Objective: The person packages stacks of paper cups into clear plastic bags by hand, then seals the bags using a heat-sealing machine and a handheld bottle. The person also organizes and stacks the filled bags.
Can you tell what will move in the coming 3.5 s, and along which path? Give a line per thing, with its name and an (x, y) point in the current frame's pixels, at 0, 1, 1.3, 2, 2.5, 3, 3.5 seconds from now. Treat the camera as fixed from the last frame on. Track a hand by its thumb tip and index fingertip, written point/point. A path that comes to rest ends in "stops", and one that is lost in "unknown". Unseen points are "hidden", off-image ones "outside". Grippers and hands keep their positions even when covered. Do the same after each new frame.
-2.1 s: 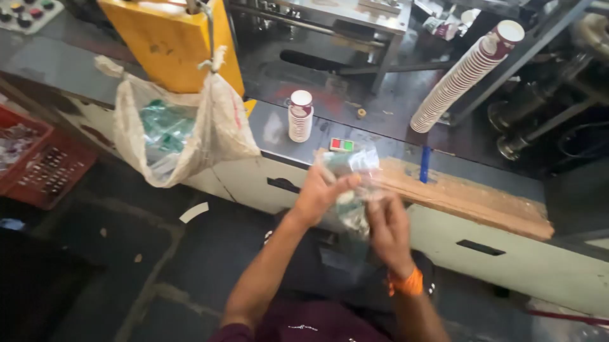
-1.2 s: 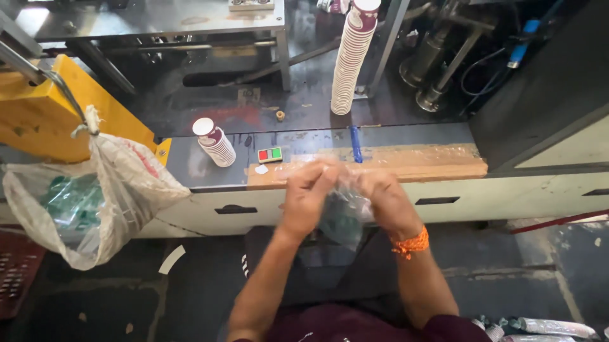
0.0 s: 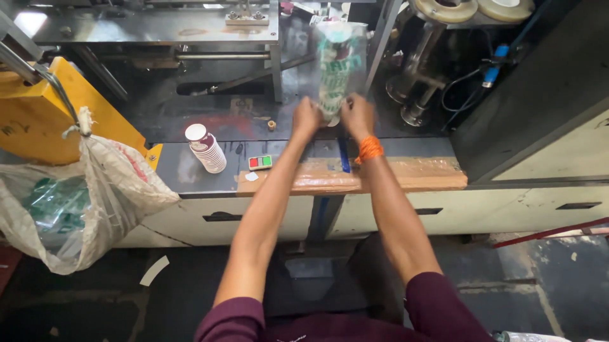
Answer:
clear plastic bag with green print: (339, 66) (360, 214) (353, 256) (337, 251) (337, 225) (373, 228) (354, 274)
tall stack of paper cups: (334, 74) (354, 233) (355, 267) (343, 243) (336, 229) (342, 251) (352, 282)
left hand: (315, 103)/(312, 106) (360, 215)/(354, 184) (345, 218)/(346, 233) (334, 253)/(327, 244) (338, 219)/(339, 215) (367, 217)/(372, 200) (371, 211)/(373, 205)
right hand: (344, 101)/(348, 99) (359, 218)/(361, 210) (378, 227)/(378, 222) (341, 241)/(330, 229) (344, 225)/(343, 216) (380, 205)/(380, 196) (376, 228)/(385, 229)

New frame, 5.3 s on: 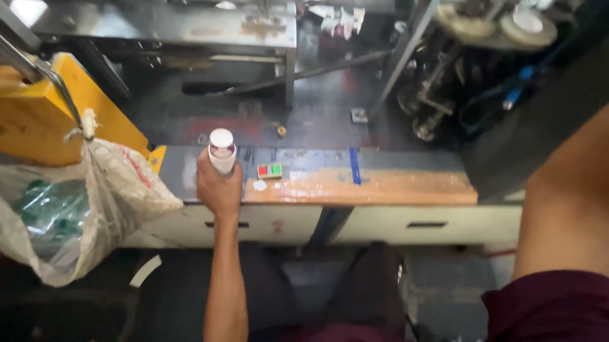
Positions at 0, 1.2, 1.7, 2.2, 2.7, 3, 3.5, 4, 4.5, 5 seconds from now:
short stack of paper cups: (222, 153) hidden hidden (327, 170) (207, 157) (215, 158) stops
tall stack of paper cups: hidden (402, 175) (405, 175) (412, 179) (419, 180) (425, 184) (406, 177) stops
left hand: (235, 161)/(209, 147) (344, 186)/(350, 157) (345, 185)/(357, 160) (344, 186)/(343, 162) (227, 160)/(200, 148) (214, 177)/(171, 165) (37, 226)/(34, 223) outside (76, 230)/(69, 227) (50, 239)/(23, 220)
right hand: (528, 53)/outside (429, 198)/(425, 166) (411, 192)/(409, 166) (362, 189)/(355, 163) (368, 189)/(357, 165) (380, 192)/(362, 165) (344, 192)/(345, 162) (249, 221)/(241, 206) (126, 261)/(118, 253) (50, 217)/(65, 213)

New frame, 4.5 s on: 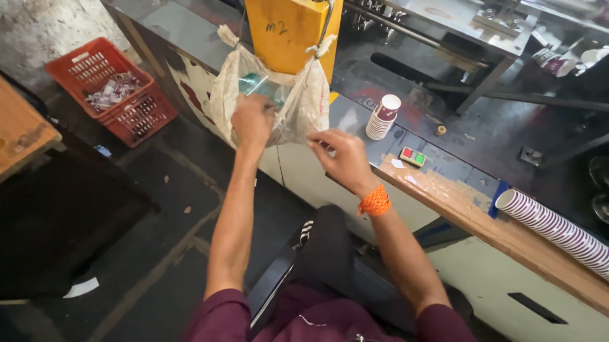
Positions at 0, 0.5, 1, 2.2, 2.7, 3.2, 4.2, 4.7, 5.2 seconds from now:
tall stack of paper cups: (557, 231) (557, 231) (557, 231) (557, 231) (557, 231) (557, 231) (544, 155) (530, 157) (452, 202)
clear plastic bag with green print: hidden (278, 93) (377, 138) (489, 256) (524, 299) (511, 262) (557, 178) (539, 190) (449, 219)
left hand: (276, 108)/(274, 103) (281, 98)/(282, 75) (266, 84)/(269, 65) (503, 248)/(505, 234) (521, 263)/(519, 286) (543, 224)/(543, 224) outside (551, 126)/(548, 130) (486, 163)/(479, 162)
right hand: (311, 143)/(309, 134) (281, 87)/(286, 91) (450, 166)/(440, 164) (509, 252)/(517, 243) (571, 309)/(538, 312) (582, 269)/(592, 255) (591, 140)/outside (594, 167)/(581, 152) (513, 182)/(510, 184)

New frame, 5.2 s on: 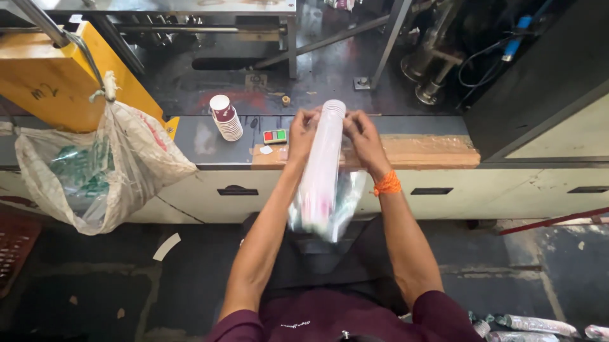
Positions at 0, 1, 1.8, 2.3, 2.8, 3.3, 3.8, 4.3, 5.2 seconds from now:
short stack of paper cups: (226, 118) (226, 118) (226, 118) (226, 118) (226, 118) (226, 118) (226, 118) (225, 125) (446, 133)
tall stack of paper cups: (323, 163) (372, 209) (369, 225) (338, 225) (361, 206) (374, 245) (412, 230) hidden hidden
clear plastic bag with green print: (325, 181) (394, 202) (368, 223) (337, 225) (358, 205) (375, 243) (418, 231) hidden hidden
left hand: (321, 120)/(317, 121) (378, 216)/(380, 193) (347, 211)/(352, 197) (332, 217)/(334, 222) (349, 201)/(351, 198) (368, 208)/(370, 202) (383, 183)/(382, 180) (246, 126)/(211, 116) (432, 146)/(432, 115)
right hand: (344, 124)/(345, 127) (383, 199)/(386, 191) (361, 193)/(356, 183) (346, 227)/(339, 218) (361, 200)/(362, 188) (377, 212)/(381, 204) (461, 214)/(460, 207) (594, 224)/outside (419, 227)/(427, 212)

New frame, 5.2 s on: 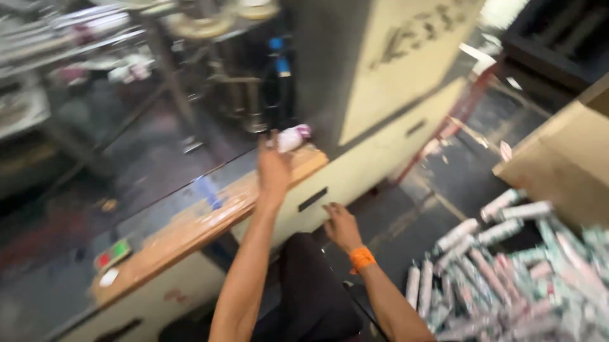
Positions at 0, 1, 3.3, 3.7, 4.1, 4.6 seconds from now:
right hand: (326, 221)/(324, 204) (320, 241)/(316, 224) (318, 283)/(310, 253) (322, 286)/(316, 256) (316, 277)/(308, 248) (320, 286)/(312, 256)

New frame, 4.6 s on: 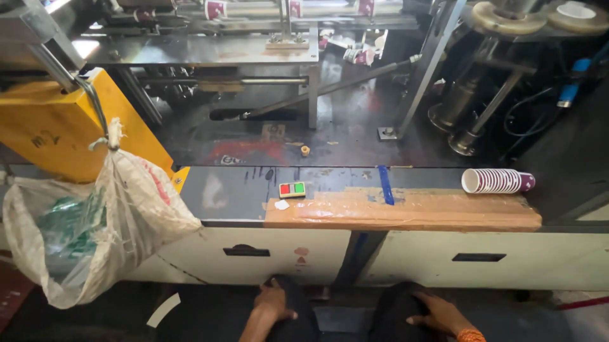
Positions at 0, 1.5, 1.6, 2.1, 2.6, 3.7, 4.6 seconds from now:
left hand: (294, 320)/(272, 280) (297, 326)/(278, 297) (296, 326)/(277, 297) (296, 326)/(274, 295) (295, 325)/(273, 293) (297, 324)/(270, 288) (296, 324)/(270, 288)

